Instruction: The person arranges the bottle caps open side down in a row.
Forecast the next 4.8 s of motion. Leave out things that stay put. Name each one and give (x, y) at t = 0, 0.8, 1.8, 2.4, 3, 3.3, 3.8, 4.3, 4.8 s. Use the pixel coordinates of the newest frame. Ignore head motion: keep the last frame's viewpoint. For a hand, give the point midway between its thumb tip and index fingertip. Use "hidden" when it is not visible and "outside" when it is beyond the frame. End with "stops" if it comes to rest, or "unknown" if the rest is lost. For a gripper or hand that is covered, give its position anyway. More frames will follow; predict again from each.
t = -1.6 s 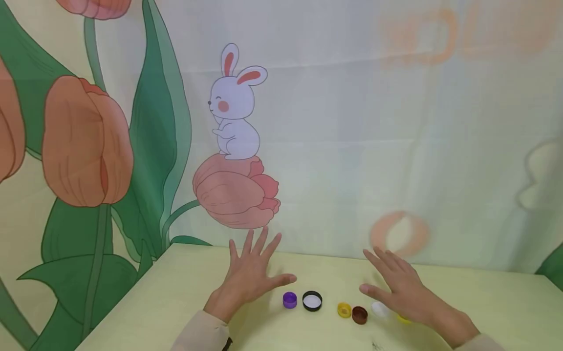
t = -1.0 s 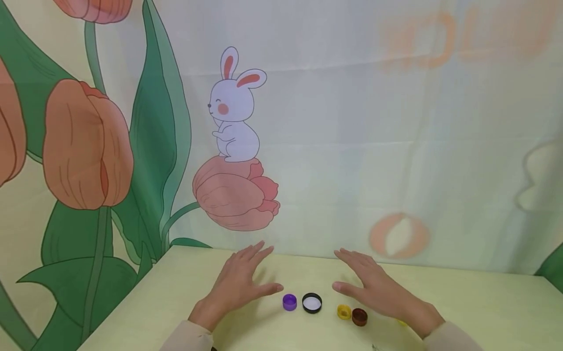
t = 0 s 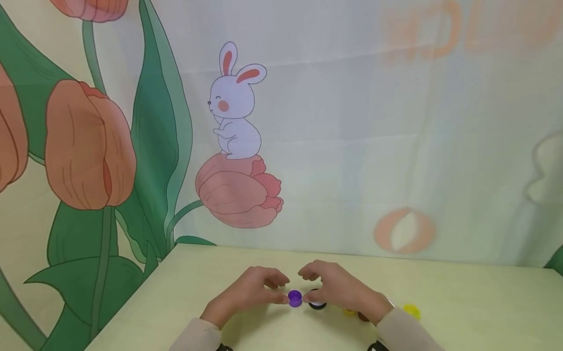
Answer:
purple bottle cap: (295, 298) (294, 297) (297, 292) (291, 288) (288, 283) (287, 279) stops
left hand: (289, 284) (289, 288) (293, 285) (288, 279) (286, 275) stops
right hand: (299, 279) (295, 291) (293, 287) (288, 280) (287, 275) (288, 271) stops

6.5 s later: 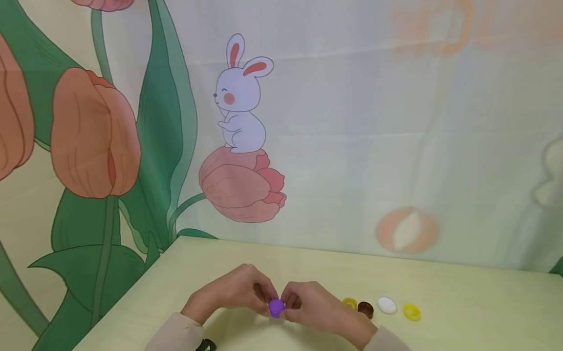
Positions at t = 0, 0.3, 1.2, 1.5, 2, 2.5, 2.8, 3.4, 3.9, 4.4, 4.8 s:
purple bottle cap: (276, 308) (277, 311) (277, 317) (276, 319) (276, 322) stops
left hand: (275, 299) (275, 301) (273, 307) (273, 309) (272, 310) (278, 300) (282, 288) (298, 280) (308, 283) (313, 287) (312, 287)
right hand: (281, 301) (282, 305) (283, 309) (283, 311) (282, 313) (284, 308) (290, 297) (309, 281) (316, 278) (319, 286) (318, 287)

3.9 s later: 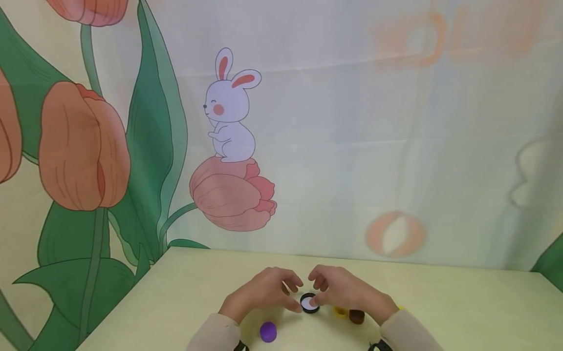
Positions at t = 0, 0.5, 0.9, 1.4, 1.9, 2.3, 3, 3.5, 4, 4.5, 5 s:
large black bottle cap: (310, 303) (310, 302) (309, 301) (308, 300) (306, 295) (304, 290) (305, 282) (305, 278) (305, 280) (303, 277) (301, 283)
left hand: (300, 289) (305, 292) (304, 293) (303, 293) (302, 288) (301, 282) (300, 274) (301, 271) (301, 272) (301, 274) (299, 279)
right hand: (307, 283) (311, 292) (310, 293) (309, 293) (308, 289) (308, 283) (309, 277) (311, 276) (310, 275) (304, 272) (302, 277)

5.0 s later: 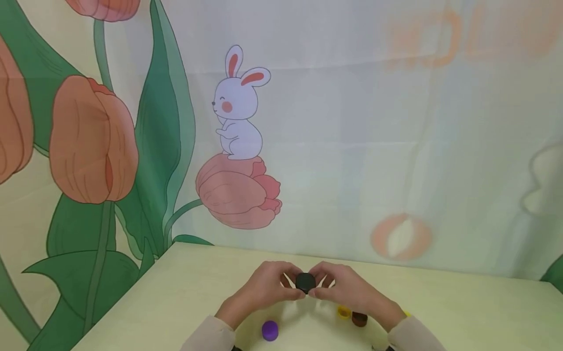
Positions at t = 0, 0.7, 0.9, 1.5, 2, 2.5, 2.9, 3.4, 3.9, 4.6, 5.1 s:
large black bottle cap: (305, 283) (306, 309) (306, 316) (303, 327) (304, 330) stops
left hand: (302, 279) (302, 303) (302, 310) (298, 317) (297, 321) (297, 320) (301, 311) (323, 296) (336, 294) (335, 298) (337, 302)
right hand: (306, 277) (307, 303) (308, 311) (306, 320) (308, 323) (308, 323) (311, 314) (328, 299) (341, 295) (339, 299) (341, 305)

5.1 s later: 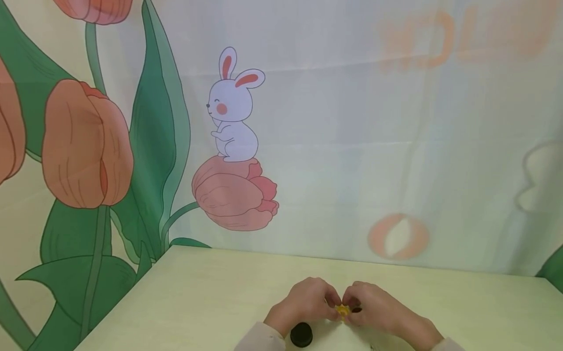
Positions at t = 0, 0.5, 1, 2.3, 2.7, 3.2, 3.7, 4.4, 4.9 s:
golden yellow bottle cap with red print: (343, 311) (342, 307) (340, 301) (340, 293) (339, 293) (340, 297) (337, 314) (335, 331) (335, 334)
left hand: (335, 302) (335, 299) (334, 294) (334, 284) (333, 285) (334, 291) (332, 307) (327, 321) (327, 323)
right hand: (339, 305) (340, 301) (337, 294) (338, 285) (334, 286) (337, 292) (334, 308) (333, 323) (335, 326)

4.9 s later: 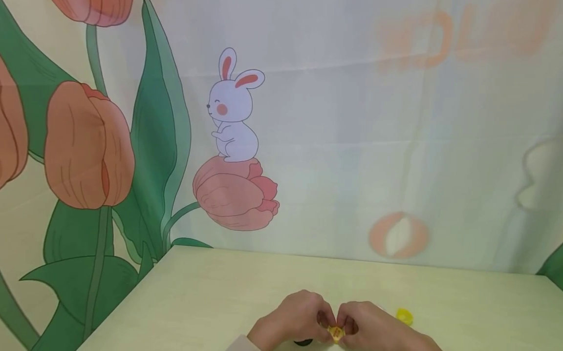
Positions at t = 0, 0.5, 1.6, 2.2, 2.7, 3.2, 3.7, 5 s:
brown bottle cap: (360, 316) (360, 316) (360, 316) (360, 313) (360, 314) (361, 314) (359, 310) (355, 288)
left hand: (328, 322) (328, 323) (349, 304) (353, 305) (352, 306) (352, 306) (352, 305) (350, 284)
right hand: (336, 325) (336, 325) (356, 296) (354, 303) (354, 305) (355, 308) (353, 303) (352, 284)

